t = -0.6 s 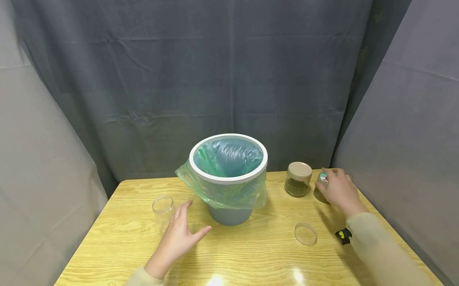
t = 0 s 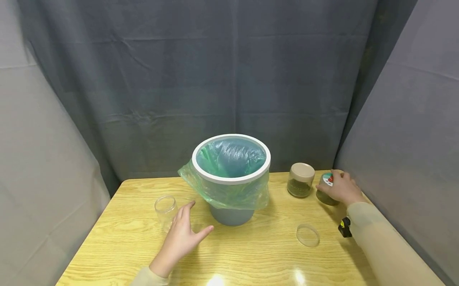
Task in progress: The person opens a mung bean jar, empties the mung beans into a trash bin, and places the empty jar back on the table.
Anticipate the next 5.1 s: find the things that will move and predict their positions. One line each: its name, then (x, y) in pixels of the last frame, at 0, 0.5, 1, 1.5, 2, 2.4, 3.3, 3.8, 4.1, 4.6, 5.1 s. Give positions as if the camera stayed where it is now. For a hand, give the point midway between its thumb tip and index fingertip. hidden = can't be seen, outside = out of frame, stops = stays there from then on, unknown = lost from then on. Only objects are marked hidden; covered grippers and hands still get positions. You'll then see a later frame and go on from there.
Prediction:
clear mung bean jar: (328, 191) (329, 191) (329, 192) (332, 192) (323, 190) (310, 189) (266, 210) (241, 225) (239, 226) (237, 230) (237, 236)
jar lid with colorful printed label: (331, 180) (332, 180) (332, 181) (336, 180) (327, 177) (316, 176) (270, 195) (245, 213) (243, 215) (243, 220) (244, 227)
left hand: (210, 211) (211, 212) (210, 211) (207, 210) (207, 208) (205, 205) (235, 209) (252, 221) (251, 220) (250, 226) (251, 233)
right hand: (329, 176) (331, 178) (332, 177) (335, 176) (325, 174) (312, 173) (264, 193) (241, 211) (239, 212) (237, 217) (237, 221)

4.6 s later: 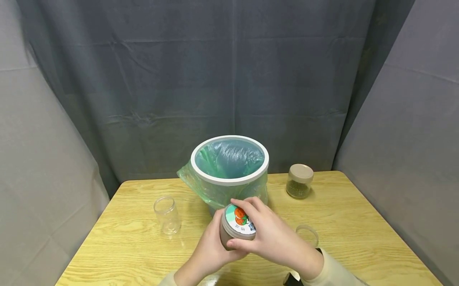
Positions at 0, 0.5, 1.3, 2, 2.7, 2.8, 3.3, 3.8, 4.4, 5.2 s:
clear mung bean jar: (235, 230) (235, 237) (233, 242) (232, 245) (231, 253) (231, 254) (232, 256) (234, 245) (231, 241) (230, 250)
jar lid with colorful printed label: (240, 220) (242, 227) (243, 233) (242, 236) (241, 241) (241, 242) (243, 244) (245, 237) (242, 232) (243, 242)
left hand: (249, 226) (250, 234) (249, 238) (248, 242) (246, 244) (246, 244) (247, 244) (248, 242) (245, 236) (243, 245)
right hand: (235, 218) (235, 222) (237, 225) (235, 230) (234, 235) (234, 236) (235, 239) (240, 233) (243, 226) (241, 237)

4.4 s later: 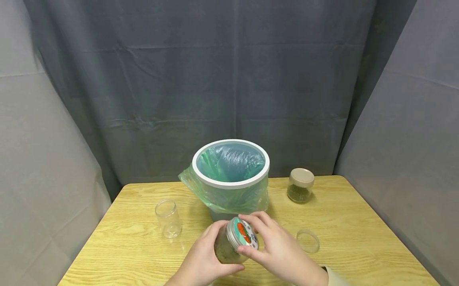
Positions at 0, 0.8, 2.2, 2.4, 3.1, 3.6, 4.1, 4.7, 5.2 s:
clear mung bean jar: (232, 244) (230, 254) (229, 247) (229, 249) (231, 260) (227, 249) (228, 247) (229, 251) (230, 262)
jar lid with colorful printed label: (243, 235) (243, 246) (241, 241) (242, 243) (243, 254) (240, 242) (239, 240) (241, 244) (242, 251)
left hand: (246, 239) (244, 248) (243, 244) (243, 247) (243, 255) (241, 246) (241, 245) (242, 250) (243, 252)
right hand: (244, 229) (241, 240) (242, 234) (241, 237) (244, 250) (249, 228) (246, 232) (242, 240) (245, 250)

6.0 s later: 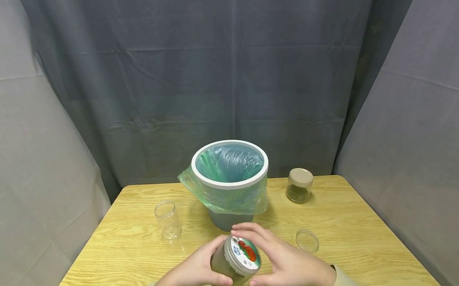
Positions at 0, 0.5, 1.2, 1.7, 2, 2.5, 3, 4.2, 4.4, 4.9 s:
clear mung bean jar: (231, 263) (230, 264) (229, 262) (225, 252) (220, 245) (216, 241) (214, 240) stops
jar lid with colorful printed label: (244, 253) (244, 258) (251, 247) (260, 236) (267, 232) (274, 233) (276, 237) (280, 240) stops
left hand: (244, 255) (242, 258) (241, 257) (235, 247) (229, 238) (225, 233) (223, 232) stops
right hand: (248, 253) (246, 256) (250, 245) (258, 233) (263, 228) (271, 229) (276, 234) stops

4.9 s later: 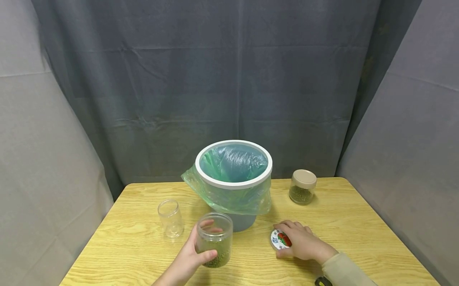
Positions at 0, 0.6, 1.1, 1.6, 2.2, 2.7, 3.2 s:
clear mung bean jar: (214, 240) (214, 240) (214, 237) (206, 226) (192, 207) (188, 193) (186, 186)
left hand: (223, 231) (223, 234) (222, 233) (212, 219) (197, 201) (191, 189) (189, 184)
right hand: (279, 237) (277, 230) (278, 226) (285, 205) (288, 177) (278, 154) (272, 147)

